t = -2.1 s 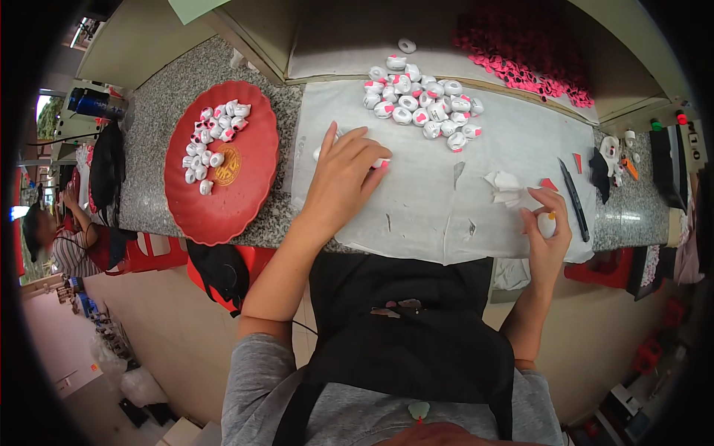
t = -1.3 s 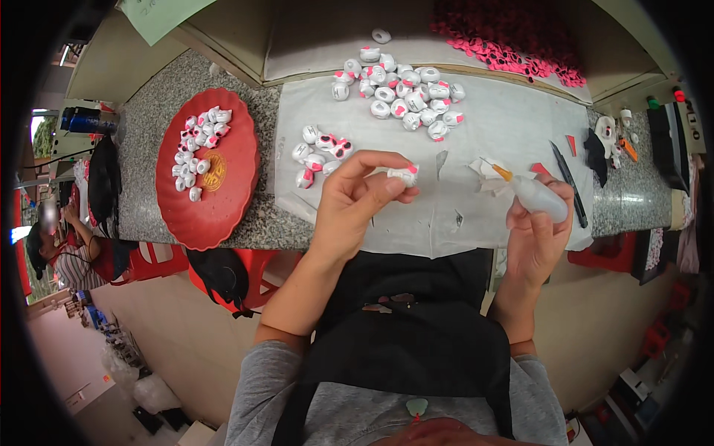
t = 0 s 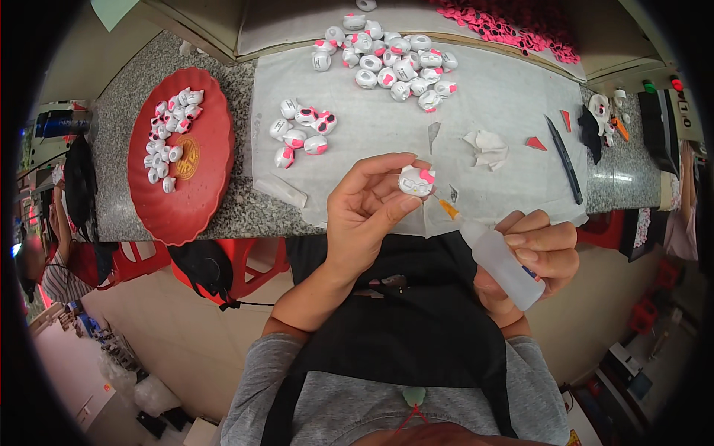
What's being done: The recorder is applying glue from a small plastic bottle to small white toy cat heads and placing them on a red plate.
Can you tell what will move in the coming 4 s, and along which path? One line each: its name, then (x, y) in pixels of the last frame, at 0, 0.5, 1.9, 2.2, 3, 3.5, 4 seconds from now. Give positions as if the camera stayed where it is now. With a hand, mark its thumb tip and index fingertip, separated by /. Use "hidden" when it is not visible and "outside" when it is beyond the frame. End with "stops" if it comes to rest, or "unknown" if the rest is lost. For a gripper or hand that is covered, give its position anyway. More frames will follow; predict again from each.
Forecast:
small plastic glue bottle: (502, 264) (499, 262) (523, 133) (445, 2) (493, 175) (479, 191) (466, 203)
white toy cat head: (416, 181) (421, 182) (334, 143) (339, 150) (399, 163) (413, 182) (419, 203)
tiny pink sunglasses: hidden hidden hidden hidden (427, 184) (417, 193) (421, 213)
left hand: (418, 203)/(407, 158) (422, 202)/(414, 158) (347, 164)/(327, 127) (346, 168)/(324, 133) (396, 180)/(388, 144) (408, 199)/(405, 165) (406, 219)/(413, 191)
right hand: (468, 284)/(524, 256) (468, 285)/(522, 255) (506, 134)/(530, 121) (442, 11)/outside (447, 180)/(451, 172) (434, 195)/(440, 187) (421, 222)/(420, 184)

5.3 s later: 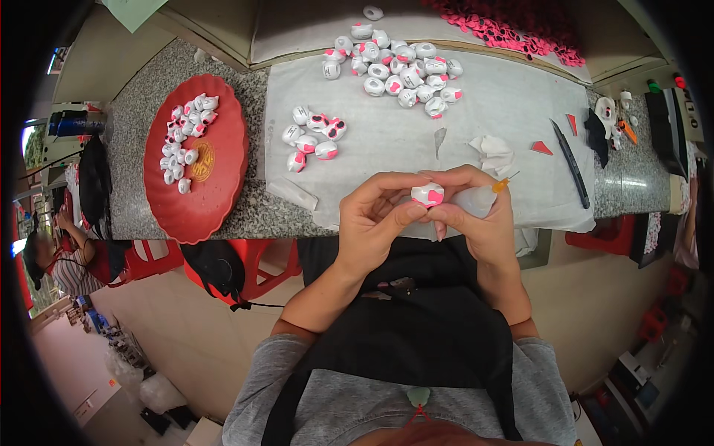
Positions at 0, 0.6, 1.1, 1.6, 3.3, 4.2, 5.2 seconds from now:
small plastic glue bottle: (476, 200) (519, 198) (532, 213) (489, 207) (511, 191) (487, 267) (486, 269)
white toy cat head: (427, 195) (424, 183) (424, 183) (430, 185) (343, 142) stops
white toy cat head: (331, 69) (331, 69) (331, 69) (331, 69) (339, 110) hidden (416, 191)
tiny pink sunglasses: (425, 205) (432, 191) (431, 192) (434, 195) hidden hidden hidden
crumpled white tissue: (493, 154) (486, 171) (497, 190) (487, 161) stops
left hand: (419, 209)/(423, 180) (421, 192)/(417, 168) (422, 196)/(418, 172) (426, 196)/(425, 168) (339, 116)/(339, 100) unknown
right hand: (432, 211)/(428, 175) (491, 184)/(491, 168) (492, 199)/(498, 179) (453, 199)/(454, 176) (504, 203)/(511, 174) (444, 292)/(496, 262) (451, 291)/(506, 265)

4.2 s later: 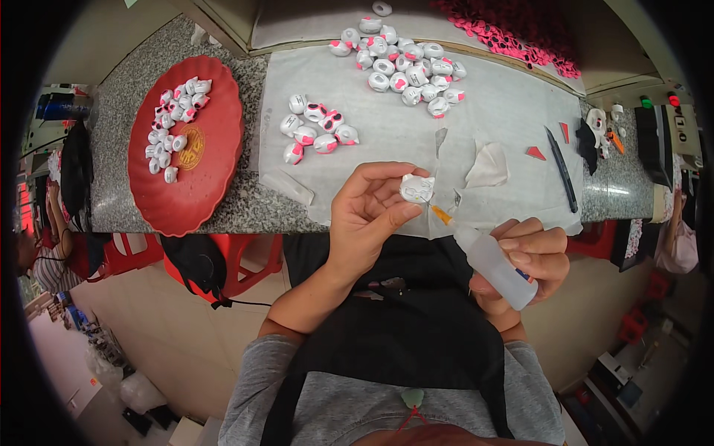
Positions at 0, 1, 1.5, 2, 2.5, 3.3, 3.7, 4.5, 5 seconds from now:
small plastic glue bottle: (495, 265) (494, 267) (486, 266) (507, 226) outside (474, 157) (517, 187) (476, 210) (477, 208)
white toy cat head: hidden (423, 189) (422, 191) (395, 172) (341, 160) (426, 170) (431, 183) (427, 192) (434, 208)
tiny pink sunglasses: hidden hidden hidden hidden hidden (432, 155) (467, 185) (428, 205) (429, 219)
right hand: (450, 290)/(506, 260) (460, 289)/(514, 264) (449, 290)/(500, 262) (478, 232)/(524, 214) (444, 7)/outside (444, 161)/(443, 156) (477, 185)/(483, 181) (439, 216)/(444, 185) (435, 224)/(437, 196)

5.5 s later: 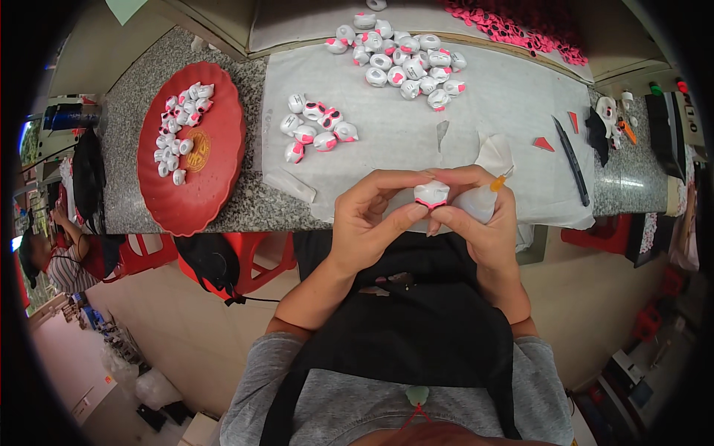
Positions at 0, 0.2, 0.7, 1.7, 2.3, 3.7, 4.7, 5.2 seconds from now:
small plastic glue bottle: (477, 202) (478, 200) (475, 197) (589, 184) (627, 194) (512, 213) (479, 246) (479, 245)
white toy cat head: (432, 194) (432, 195) (429, 195) (566, 160) (617, 164) hidden hidden hidden
white toy cat head: (345, 35) (345, 35) (345, 35) (345, 35) (352, 33) (388, 168) (395, 176) (401, 179)
left hand: (419, 212)/(422, 181) (421, 212)/(422, 180) (420, 211)/(420, 178) (462, 176)/(463, 129) (346, 45)/(350, 21) (397, 189)/(394, 154) (400, 197)/(385, 157) (407, 200)/(392, 160)
right hand: (437, 211)/(434, 177) (437, 209)/(433, 176) (438, 208)/(432, 178) (566, 176)/(571, 157) (618, 180)/(635, 178) (506, 229)/(536, 186) (449, 269)/(502, 239) unknown

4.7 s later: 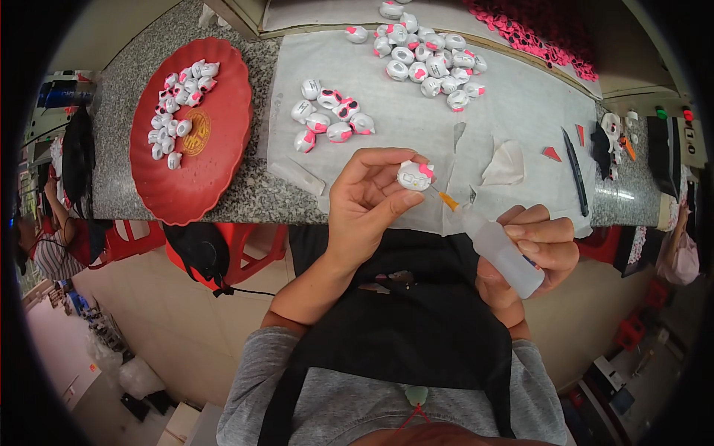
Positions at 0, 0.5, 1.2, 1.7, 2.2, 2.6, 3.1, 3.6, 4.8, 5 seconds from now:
small plastic glue bottle: (503, 253) (502, 252) (500, 250) (532, 60) outside (539, 9) (521, 204) (508, 203) (497, 202) (491, 202)
white toy cat head: (415, 175) (421, 178) (421, 180) (349, 144) (355, 153) (388, 151) (443, 171) (452, 187) stops
tiny pink sunglasses: hidden hidden hidden hidden hidden hidden (466, 201) (453, 196) (445, 199) (443, 199)
left hand: (420, 197)/(407, 155) (425, 200)/(413, 158) (422, 201)/(419, 166) (363, 166)/(339, 127) (369, 175)/(347, 135) (396, 175)/(379, 134) (437, 188)/(433, 149) (441, 201)/(447, 172) (435, 203)/(437, 172) (435, 202)/(441, 173)

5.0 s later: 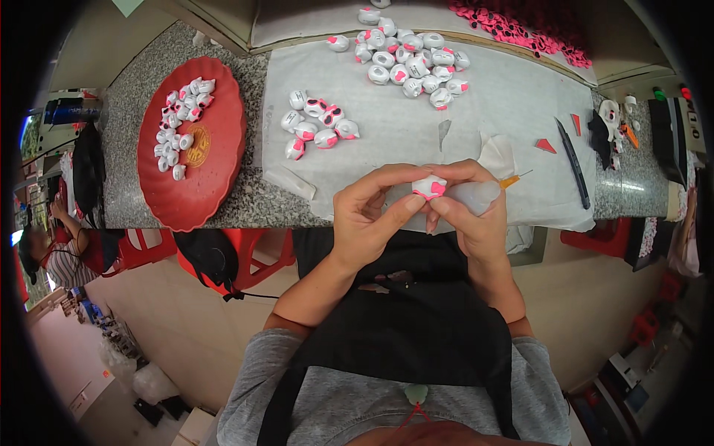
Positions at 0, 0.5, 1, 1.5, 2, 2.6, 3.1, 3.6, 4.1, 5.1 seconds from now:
small plastic glue bottle: (474, 197) (472, 192) (467, 198) (562, 103) (519, 103) stops
white toy cat head: (430, 187) (426, 182) (420, 196) (397, 190) hidden hidden hidden hidden hidden hidden
tiny pink sunglasses: (426, 197) (423, 190) (412, 196) (401, 201) hidden hidden hidden hidden hidden hidden
small white toy piece: hidden hidden hidden hidden (649, 126) (628, 104) hidden hidden hidden hidden
left hand: (418, 201)/(422, 171) (417, 195)/(419, 166) (411, 207)/(410, 181) (395, 203)/(387, 175) (341, 166)/(340, 148) (363, 186)/(356, 155) (336, 186)/(339, 164) (304, 194)/(309, 167) (337, 193)/(339, 163) (397, 193)/(395, 164)
right hand: (437, 198)/(434, 167) (434, 197)/(431, 169) (428, 212)/(424, 184) (544, 104)/(546, 91) (611, 129)/(613, 124) (612, 102)/(614, 91) (610, 20)/(610, 17) (660, 74)/(662, 74) (628, 53)/(629, 51) (678, 184)/(683, 180)

